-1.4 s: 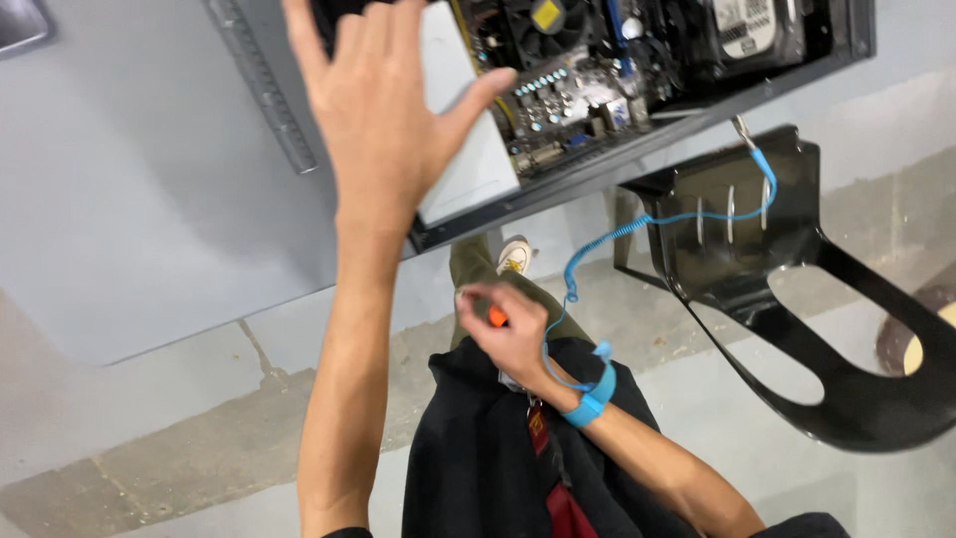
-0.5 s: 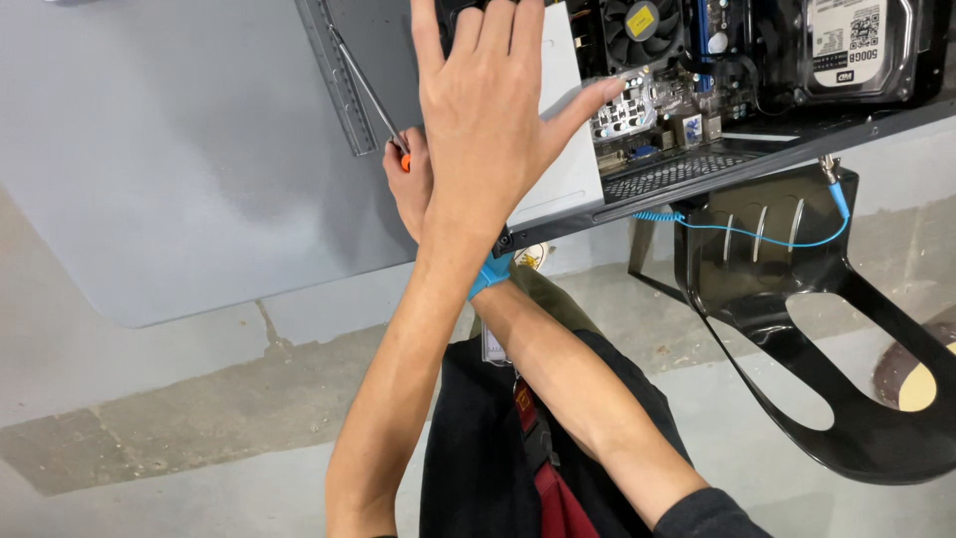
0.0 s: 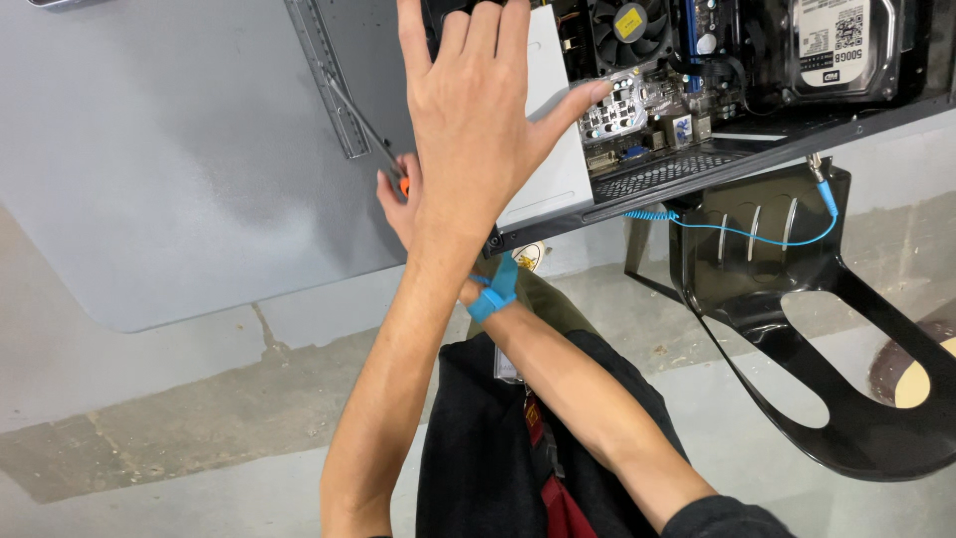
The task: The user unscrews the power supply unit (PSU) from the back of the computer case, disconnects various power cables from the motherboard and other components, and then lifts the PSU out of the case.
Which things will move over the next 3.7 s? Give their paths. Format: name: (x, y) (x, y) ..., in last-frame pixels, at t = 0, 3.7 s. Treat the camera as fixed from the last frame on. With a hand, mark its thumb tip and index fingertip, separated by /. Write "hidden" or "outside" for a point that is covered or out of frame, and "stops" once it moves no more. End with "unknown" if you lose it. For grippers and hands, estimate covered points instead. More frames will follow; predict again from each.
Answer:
orange and black screwdriver: (393, 164) (533, 355)
right hand: (381, 170)/(398, 174) (534, 387)/(513, 385)

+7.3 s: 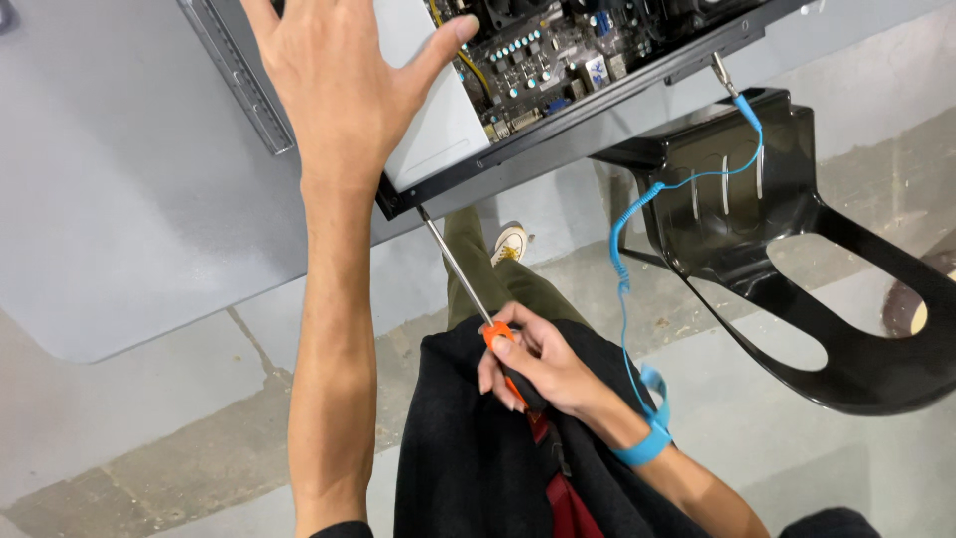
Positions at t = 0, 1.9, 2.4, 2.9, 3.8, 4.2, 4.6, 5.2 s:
orange and black screwdriver: (488, 321) (473, 328) (461, 325) (471, 320) (476, 323) (474, 318) (480, 321) (462, 290)
right hand: (496, 337)/(491, 337) (475, 301)/(448, 335) (441, 310)/(461, 314) (443, 275)/(444, 278) (448, 250)/(430, 268) (437, 261)/(452, 267) (450, 252)/(424, 259) (436, 213)/(427, 225)

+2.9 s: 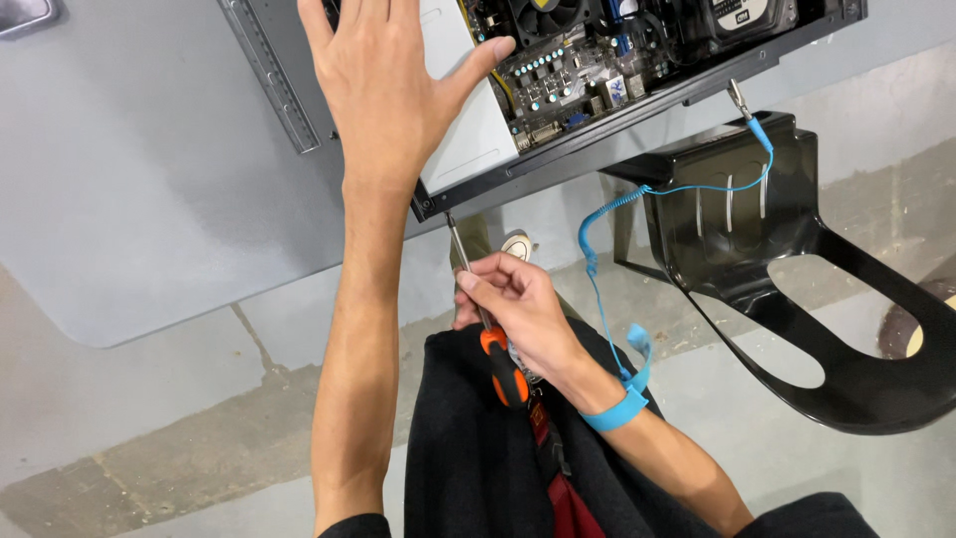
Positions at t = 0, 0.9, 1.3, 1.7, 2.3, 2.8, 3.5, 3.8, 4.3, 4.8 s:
orange and black screwdriver: (487, 323) (492, 326) (490, 321) (497, 324) (480, 294) (479, 286) (473, 288) (479, 288) (516, 299) (530, 300)
small metal screw: (448, 215) (449, 216) (448, 218) (448, 218) (446, 218) (446, 219) (439, 220) (445, 220) (481, 243) (511, 259)
left hand: (518, 32)/outside (519, 31)/outside (520, 32)/outside (519, 34)/outside (521, 31)/outside (522, 33)/outside (522, 33)/outside (520, 32)/outside (520, 27)/outside (470, 210)/(458, 207)
right hand: (462, 278)/(463, 281) (468, 255)/(450, 271) (457, 265)/(472, 272) (472, 256)/(445, 263) (458, 219)/(449, 230) (450, 219)/(454, 221) (449, 220)/(440, 228) (453, 228)/(446, 235) (481, 249)/(478, 252) (490, 261)/(489, 252)

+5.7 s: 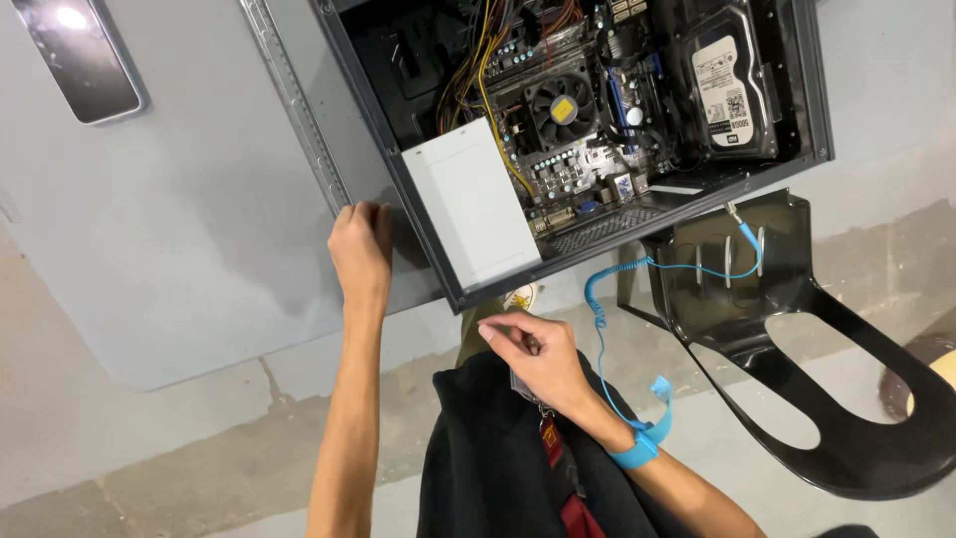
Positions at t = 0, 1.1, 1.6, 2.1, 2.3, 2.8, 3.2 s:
orange and black screwdriver: (530, 344) (584, 373) (550, 379) (507, 349) stops
left hand: (381, 209)/(379, 218) (589, 383)/(583, 371) (537, 357)/(534, 363) unknown
right hand: (488, 333)/(483, 324) (571, 329)/(567, 290) (552, 416)/(540, 386) (519, 376)/(504, 371) stops

